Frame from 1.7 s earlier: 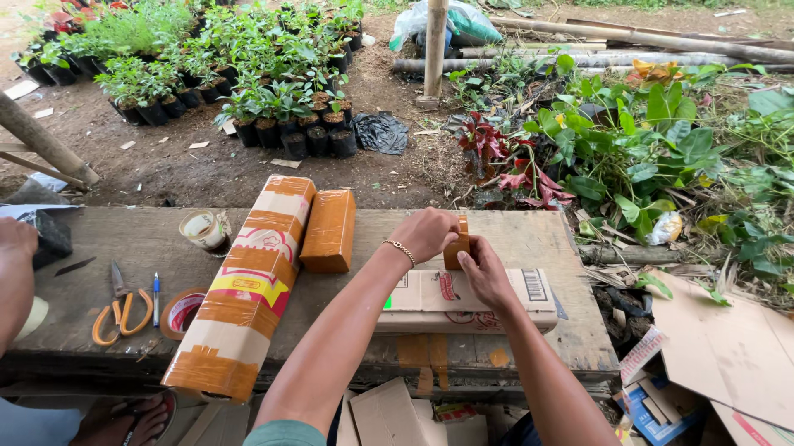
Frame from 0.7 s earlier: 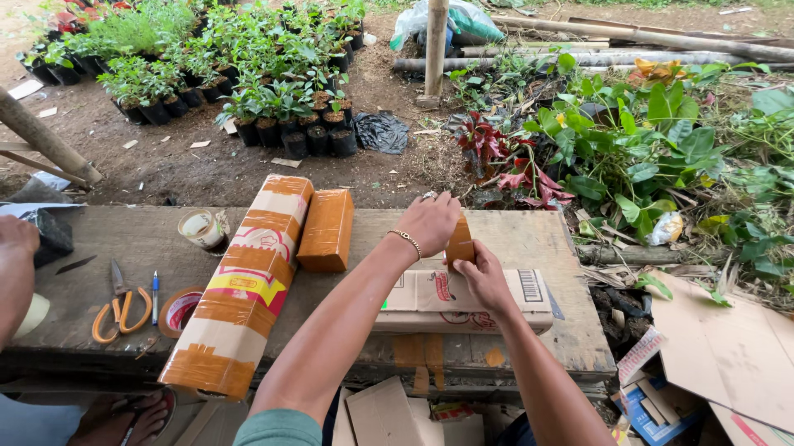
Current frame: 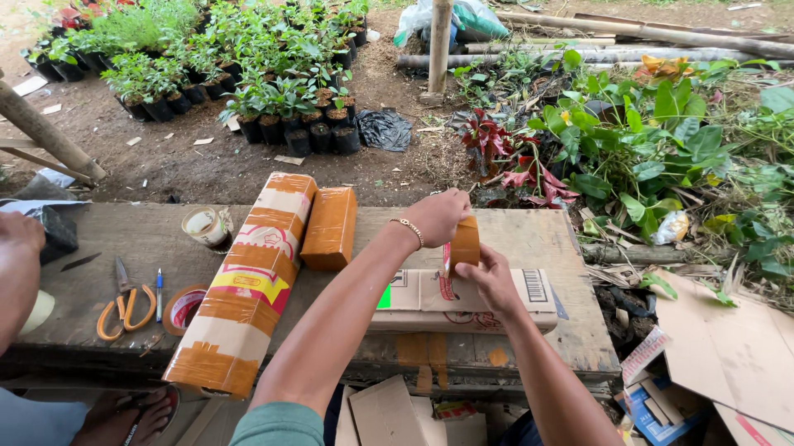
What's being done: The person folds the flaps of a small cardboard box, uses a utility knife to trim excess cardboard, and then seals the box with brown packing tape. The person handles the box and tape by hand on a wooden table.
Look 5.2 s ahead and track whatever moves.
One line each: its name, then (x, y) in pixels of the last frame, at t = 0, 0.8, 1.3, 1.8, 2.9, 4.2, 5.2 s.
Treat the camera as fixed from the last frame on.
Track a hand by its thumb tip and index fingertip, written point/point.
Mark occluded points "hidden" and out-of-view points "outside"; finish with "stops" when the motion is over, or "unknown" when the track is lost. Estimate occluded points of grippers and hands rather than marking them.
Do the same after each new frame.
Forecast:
brown packing tape roll: (462, 247) (454, 246) (469, 253) (467, 269) (462, 283) (458, 278) (455, 280)
left hand: (458, 218)/(460, 214) (455, 217)/(452, 215) (460, 216)/(458, 219) (454, 238)/(456, 243) (459, 239)/(458, 243) (449, 263)/(454, 250) (444, 341)/(431, 276)
right hand: (458, 266)/(455, 249) (450, 269)/(446, 258) (473, 269)/(467, 256) (468, 272)/(466, 262) (455, 316)/(452, 295) (452, 304)/(450, 289) (466, 282)/(453, 268)

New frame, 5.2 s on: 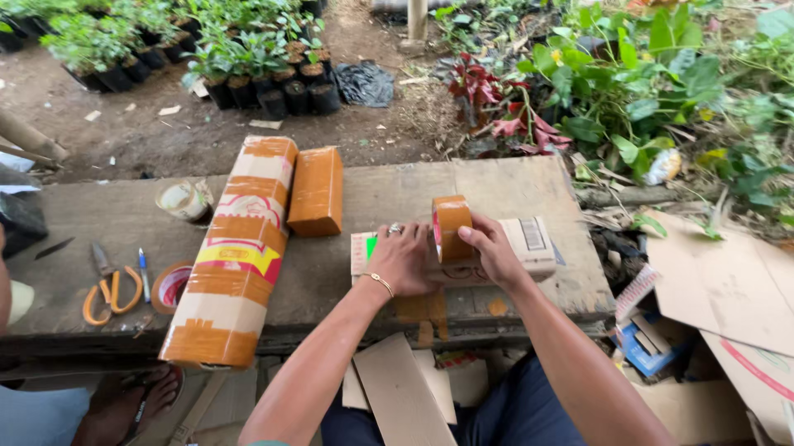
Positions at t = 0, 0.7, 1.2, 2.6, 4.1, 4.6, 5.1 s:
brown packing tape roll: (452, 229) (464, 294) (461, 343) (470, 280) (465, 298) (468, 287) (464, 229)
long cardboard box with green sticker and barcode: (453, 255) (455, 262) (456, 266) (465, 248) (458, 245) (459, 244) (457, 233)
left hand: (443, 289)/(427, 227) (443, 292)/(430, 231) (449, 300)/(430, 232) (446, 238)/(454, 229) (437, 281)/(427, 211) (438, 276)/(424, 220) (445, 251)/(426, 179)
right hand: (463, 230)/(449, 217) (478, 269)/(456, 280) (476, 318)/(455, 331) (475, 246)/(459, 264) (471, 273)/(456, 280) (476, 257)/(460, 272) (468, 185)/(454, 215)

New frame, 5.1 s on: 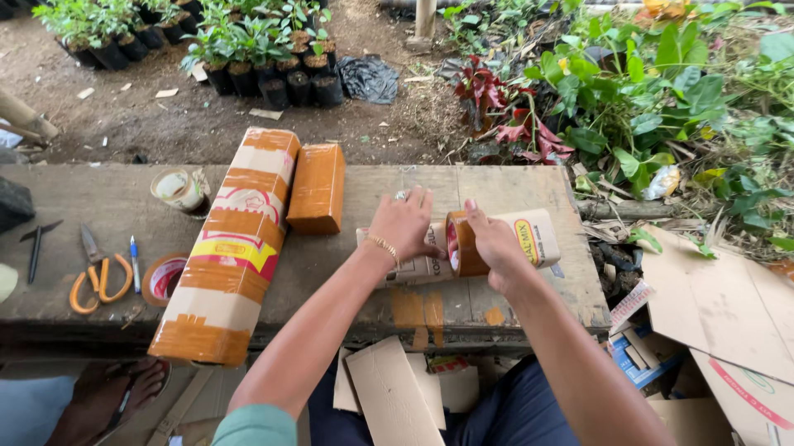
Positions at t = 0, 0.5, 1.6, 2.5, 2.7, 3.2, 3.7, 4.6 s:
brown packing tape roll: (465, 243) (465, 240) (468, 281) (463, 293) (464, 309) (469, 302) (463, 254) (465, 321)
long cardboard box with green sticker and barcode: (458, 247) (458, 244) (462, 262) (455, 241) (457, 242) (463, 273) (460, 259) (459, 260)
left hand: (444, 264)/(427, 191) (437, 281)/(427, 217) (437, 273)/(416, 255) (440, 272)/(422, 206) (436, 274)/(423, 207) (437, 274)/(422, 262) (438, 308)/(430, 224) (421, 279)/(429, 223)
right hand: (470, 199)/(455, 228) (476, 214)/(464, 225) (467, 246)/(454, 262) (474, 268)/(463, 279) (474, 283)/(464, 293) (478, 267)/(464, 279) (478, 226)/(462, 239) (472, 300)/(463, 305)

